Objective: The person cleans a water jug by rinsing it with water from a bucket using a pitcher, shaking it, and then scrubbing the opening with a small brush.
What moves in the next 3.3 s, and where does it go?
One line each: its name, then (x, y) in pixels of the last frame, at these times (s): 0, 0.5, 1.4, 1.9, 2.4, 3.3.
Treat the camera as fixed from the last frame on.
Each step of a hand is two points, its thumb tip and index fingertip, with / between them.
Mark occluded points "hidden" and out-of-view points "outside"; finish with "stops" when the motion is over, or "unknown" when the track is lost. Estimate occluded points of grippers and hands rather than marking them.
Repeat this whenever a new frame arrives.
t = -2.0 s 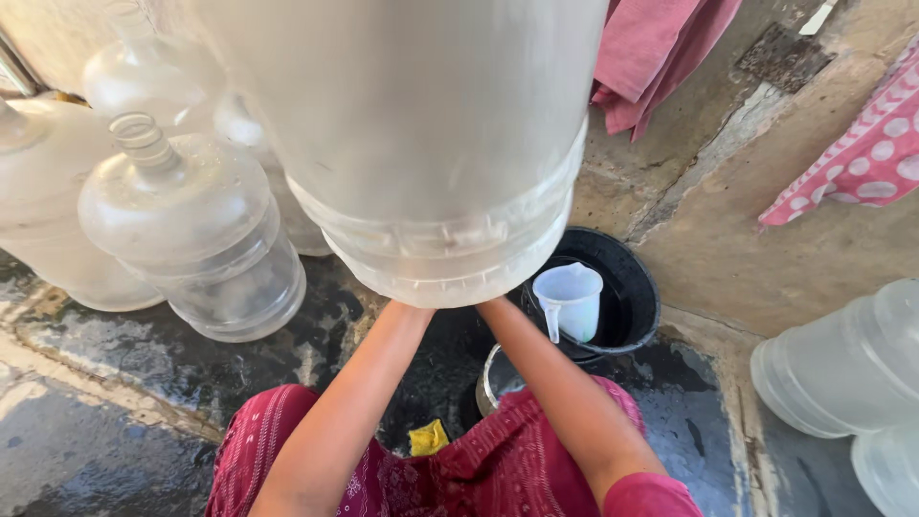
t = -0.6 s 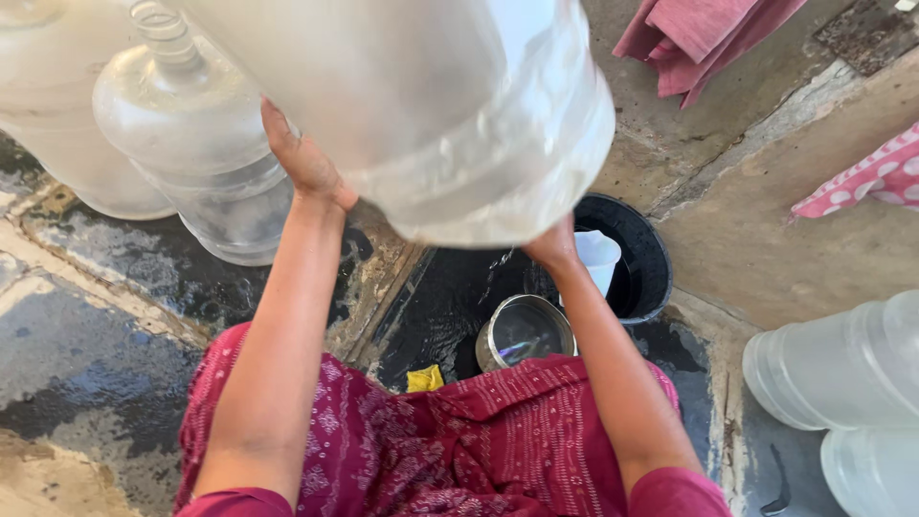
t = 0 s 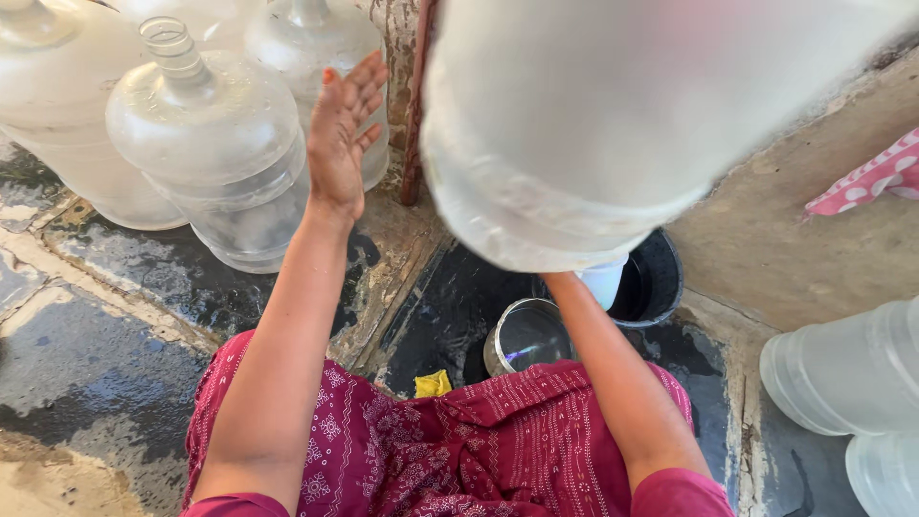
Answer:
clear plastic water jug: (603, 108) (574, 106) (571, 106) (449, 130) (625, 121) (448, 204)
left hand: (326, 83)/(378, 52) (401, 115)/(420, 61) (295, 91)/(388, 63) (274, 93)/(325, 50) (454, 156)/(429, 61) (400, 228)/(467, 257)
right hand: (503, 228)/(506, 213) (521, 210)/(530, 195) (518, 206)/(530, 189) (500, 223)/(508, 204) (506, 214)/(518, 196) (495, 175)/(502, 139)

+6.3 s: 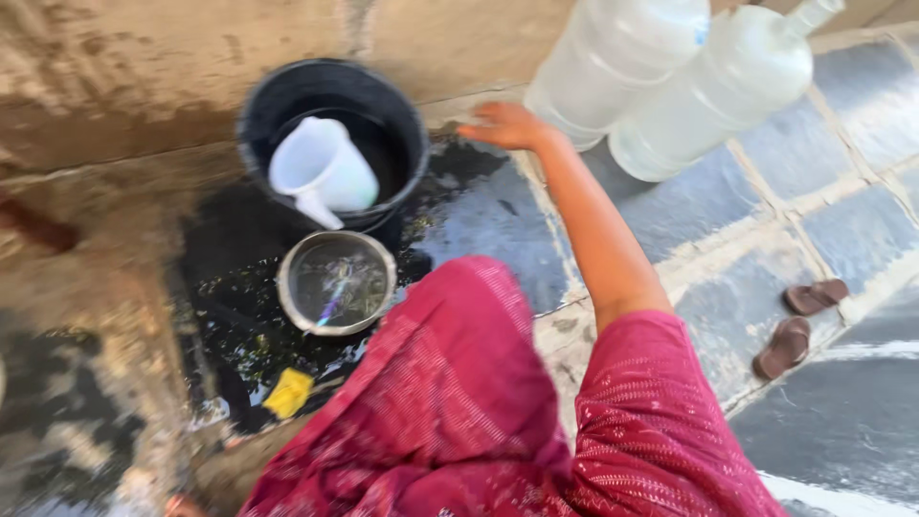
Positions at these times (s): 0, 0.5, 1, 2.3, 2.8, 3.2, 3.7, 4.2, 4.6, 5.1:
water jug with blue lettering: (615, 60) (589, 72) (590, 65) outside outside outside outside outside outside outside
handful of dark gravel: hidden hidden hidden hidden hidden hidden hidden hidden (341, 278) (347, 258)
right hand: (466, 138)/(479, 114) (597, 59)/(660, 4) (634, 17)/(657, 9) (15, 137)/(1, 87) outside (361, 292)/(369, 294) (306, 290)/(304, 260) (316, 302)/(314, 285) (332, 258)/(323, 263) (355, 237)/(350, 241)

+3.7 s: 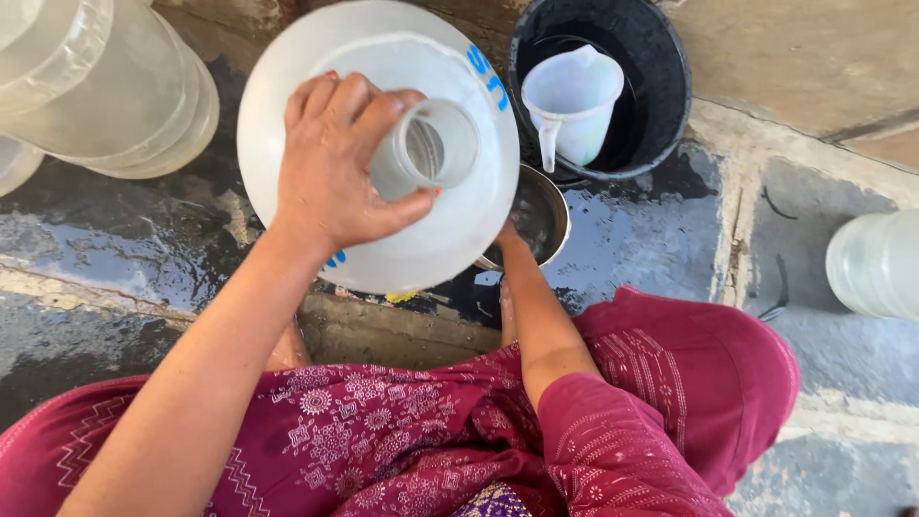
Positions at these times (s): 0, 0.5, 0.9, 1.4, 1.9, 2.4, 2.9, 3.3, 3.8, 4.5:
water jug with blue lettering: (381, 151) (443, 152) (416, 206) (424, 227) (442, 243) (445, 258) (408, 254) (390, 253) (403, 243) (438, 172)
handful of dark gravel: hidden hidden (508, 228) (524, 215) (556, 211) (630, 145) (594, 119) (571, 100) (609, 109) hidden
left hand: (422, 190)/(412, 104) (424, 180)/(408, 102) (430, 168)/(408, 91) (448, 176)/(425, 91) (500, 193)/(482, 116) (532, 207)/(530, 133) (514, 193)/(500, 115) (501, 185)/(481, 110) (501, 181)/(476, 103) (482, 163)/(455, 83)
right hand: (462, 215)/(474, 188) (464, 230)/(467, 213) (514, 208)/(501, 206) (543, 202)/(537, 202) (579, 191)/(575, 191) (693, 111)/(675, 109) (654, 82)/(621, 63) (657, 58)/(580, 53) (669, 85)/(628, 96) (485, 243)/(506, 231)

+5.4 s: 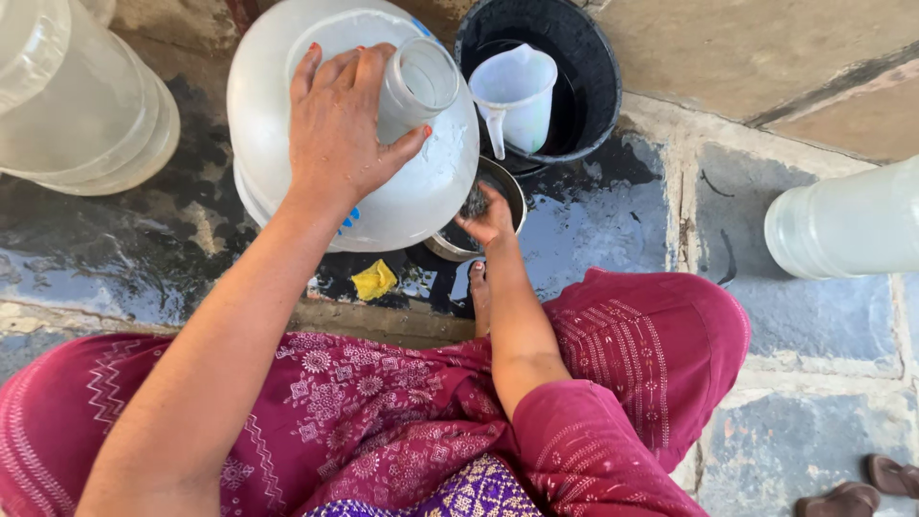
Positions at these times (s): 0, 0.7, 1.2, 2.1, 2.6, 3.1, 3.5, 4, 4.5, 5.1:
water jug with blue lettering: (353, 129) (365, 143) (358, 154) (342, 162) (337, 163) (345, 156) (342, 146) (338, 136) (321, 166) (370, 174)
purple and teal toothbrush: hidden hidden hidden hidden hidden hidden hidden hidden (557, 8) (408, 62)
handful of dark gravel: (474, 205) (499, 197) (524, 79) (496, 77) (495, 93) hidden hidden hidden hidden hidden
left hand: (421, 134)/(387, 54) (436, 149)/(405, 74) (447, 159)/(423, 82) (441, 158)/(414, 83) (441, 157)/(411, 80) (437, 148)/(402, 72) (410, 137)/(366, 57) (402, 130)/(359, 47) (390, 139)/(343, 55) (415, 158)/(362, 72)
right hand: (483, 184)/(471, 185) (516, 174)/(511, 175) (573, 41)/(548, 38) (540, 31)/(476, 35) (566, 52)/(465, 48) (576, 15)/(494, 12) (480, 184)/(482, 170) (445, 220)/(447, 209) outside (392, 24)/(405, 12)

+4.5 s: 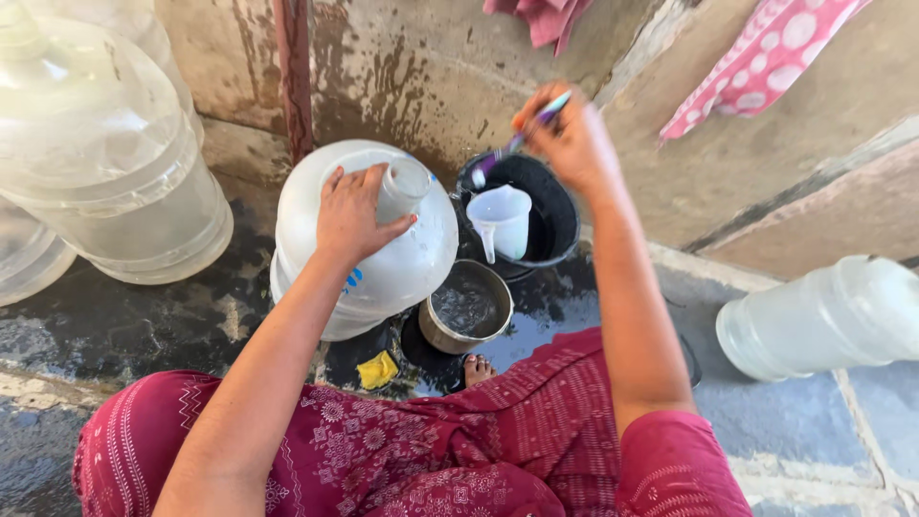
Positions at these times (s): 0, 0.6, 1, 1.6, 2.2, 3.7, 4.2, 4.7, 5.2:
water jug with blue lettering: (362, 237) (395, 244) (381, 247) (372, 237) (371, 239) (375, 240) stops
purple and teal toothbrush: (520, 138) (428, 168) (425, 177) (411, 170) (398, 188) (406, 189) (405, 193) (403, 188) (414, 192)
left hand: (412, 219)/(384, 166) (428, 234)/(395, 177) (399, 233)/(381, 175) (385, 219)/(396, 184) (385, 219)/(385, 171) (384, 222)/(385, 170) (383, 223)/(388, 176) stops
right hand: (518, 126)/(529, 120) (420, 146)/(427, 140) (420, 149)/(423, 168) (411, 145)/(411, 150) (399, 132)/(400, 148) (401, 135)/(406, 156) (394, 139)/(389, 148) (393, 143)/(396, 158) (407, 156)/(406, 164)

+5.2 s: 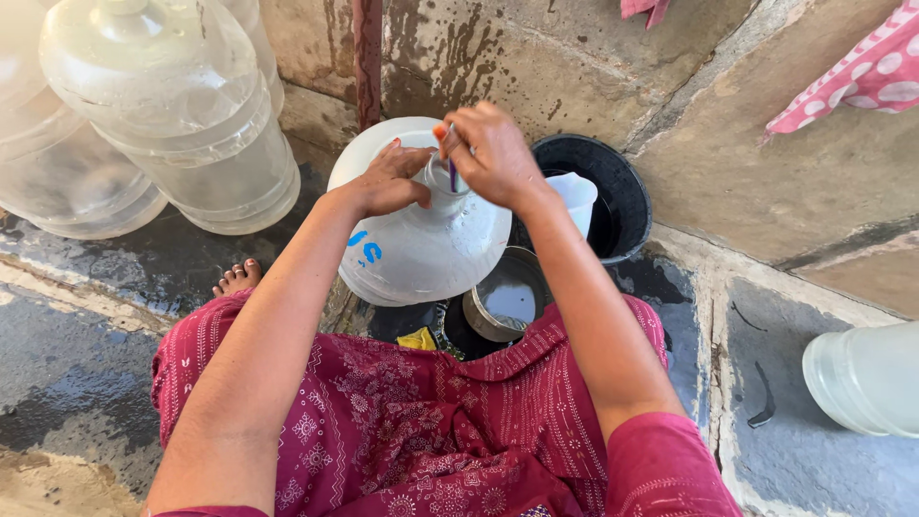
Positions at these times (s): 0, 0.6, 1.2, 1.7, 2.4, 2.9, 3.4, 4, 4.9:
water jug with blue lettering: (418, 213) (415, 205) stops
purple and teal toothbrush: (452, 165) (454, 159) (460, 155) (453, 182) (450, 163) (468, 138) (466, 141) (467, 152) (451, 158)
left hand: (426, 204)/(442, 155) (450, 211)/(438, 142) (432, 213)/(448, 149) (433, 223)/(449, 168) (421, 218)/(441, 142) (411, 201)/(437, 148) (407, 199)/(435, 151) (409, 199)/(437, 152) (427, 218)/(442, 150)
right hand: (448, 124)/(447, 135) (445, 120)/(458, 143) (471, 118)/(465, 145) (440, 156)/(448, 151) (447, 122)/(454, 146) (490, 90)/(483, 107) (482, 105)/(479, 118) (478, 119)/(482, 132) (456, 119)/(455, 147)

